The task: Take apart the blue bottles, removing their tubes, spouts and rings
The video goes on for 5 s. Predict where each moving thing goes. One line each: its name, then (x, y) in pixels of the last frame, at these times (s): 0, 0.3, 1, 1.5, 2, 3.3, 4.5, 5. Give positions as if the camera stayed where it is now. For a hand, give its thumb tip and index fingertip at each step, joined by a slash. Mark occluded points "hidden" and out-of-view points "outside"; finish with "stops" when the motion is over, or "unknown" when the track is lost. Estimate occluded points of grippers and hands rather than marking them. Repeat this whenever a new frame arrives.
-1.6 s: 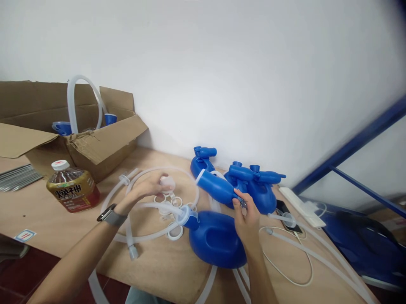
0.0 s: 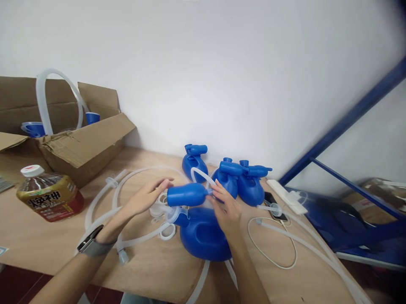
blue bottle with handle: (205, 236) (205, 236) (205, 236) (205, 236) (205, 236) (205, 235) (261, 269) (251, 255)
blue spout: (187, 195) (180, 196) (167, 205) (164, 223) (116, 227) (168, 179) hidden (155, 172)
long translucent tube: (143, 238) (107, 216) (98, 224) (91, 231) (141, 241) (139, 241) (150, 156) (144, 217)
white plastic ring: (174, 215) (174, 215) (174, 215) (174, 215) (174, 215) (174, 215) (236, 225) (225, 211)
left hand: (170, 181)/(173, 185) (178, 208)/(174, 186) (168, 218)/(161, 192) (160, 236)/(156, 207) (113, 239)/(102, 205) (162, 188)/(163, 173) unknown
right hand: (209, 196)/(210, 194) (210, 197)/(209, 192) (207, 199)/(209, 189) (186, 230)/(190, 209) (224, 196)/(236, 205) (206, 225)/(209, 214) (270, 258)/(274, 244) (251, 238)/(252, 229)

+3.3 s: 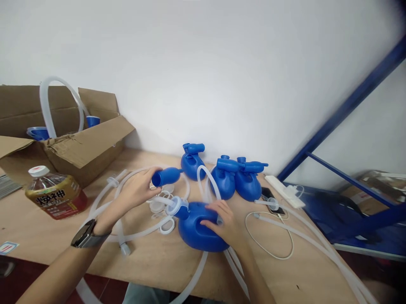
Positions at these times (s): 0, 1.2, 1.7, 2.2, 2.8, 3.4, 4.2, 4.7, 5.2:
blue bottle with handle: (202, 227) (258, 256) (249, 243) (253, 234) (242, 235) (232, 231) (224, 230) stops
blue spout: (166, 177) hidden (155, 171) (155, 171) (155, 171) (155, 171) (155, 171) (155, 169) (164, 176)
long translucent tube: (140, 234) (149, 155) (144, 212) (151, 158) (146, 205) (138, 206) (136, 204) (132, 214) (141, 200)
white plastic ring: (174, 206) (231, 216) (221, 204) (218, 198) (213, 190) (200, 203) (163, 201) hidden hidden
right hand: (203, 219)/(205, 209) (264, 247)/(268, 234) (247, 230)/(247, 221) (244, 224)/(243, 217) (242, 221)/(243, 214) (231, 225)/(230, 218) (223, 224)/(222, 215) (223, 226)/(222, 216) (228, 225)/(230, 223)

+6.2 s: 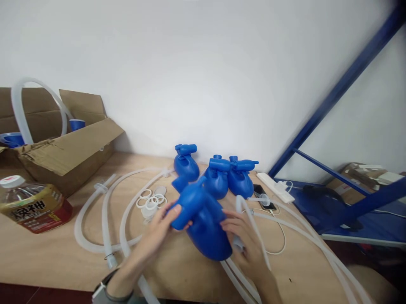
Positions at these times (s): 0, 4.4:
blue bottle with handle: (208, 228) (148, 156)
blue spout: (189, 203) (142, 142)
long translucent tube: (125, 218) (84, 160)
left hand: (179, 205)/(178, 199) (93, 186)/(67, 175)
right hand: (234, 232)/(225, 231) (187, 200)/(194, 189)

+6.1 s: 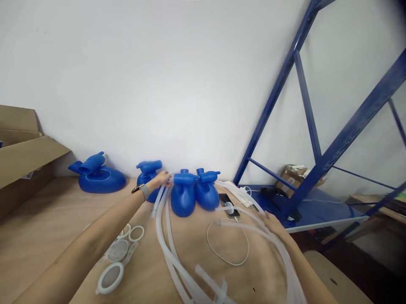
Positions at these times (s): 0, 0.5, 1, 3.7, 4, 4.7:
blue bottle with handle: (101, 180) (101, 180) (101, 180) hidden (111, 257) (138, 285)
blue spout: (93, 163) (93, 163) (93, 163) hidden (105, 206) (139, 230)
left hand: (174, 173)/(173, 174) (155, 225)/(157, 213) outside/(106, 245) unknown
right hand: (256, 209)/(260, 213) (272, 242)/(269, 231) outside unknown

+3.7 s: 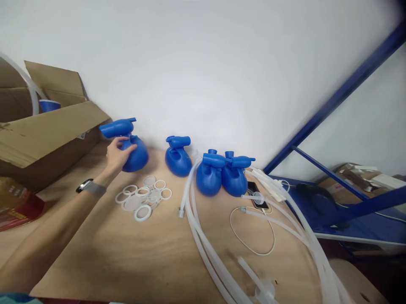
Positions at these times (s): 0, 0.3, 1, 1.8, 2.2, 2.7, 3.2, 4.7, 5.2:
blue bottle with handle: hidden (148, 223) (170, 249) (176, 219) (168, 237) stops
blue spout: hidden (143, 180) (173, 207) (154, 239) (212, 237) (180, 208) (160, 196) (162, 272) (168, 258)
white plastic ring: (143, 213) (143, 213) (143, 213) (143, 213) (143, 213) (144, 212) (138, 212) (135, 295) (140, 276)

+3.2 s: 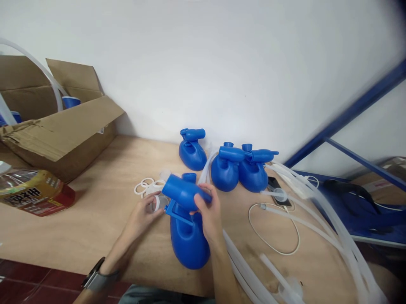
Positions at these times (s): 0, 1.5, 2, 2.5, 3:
blue spout: (185, 193) (197, 277) (200, 261) (195, 208) (198, 190)
white plastic ring: (157, 203) (161, 284) (164, 266) (175, 214) (182, 181)
right hand: (193, 192)/(197, 186) (210, 235)/(192, 234) (205, 224)/(188, 236) (211, 197)/(202, 188) (194, 198)/(200, 178)

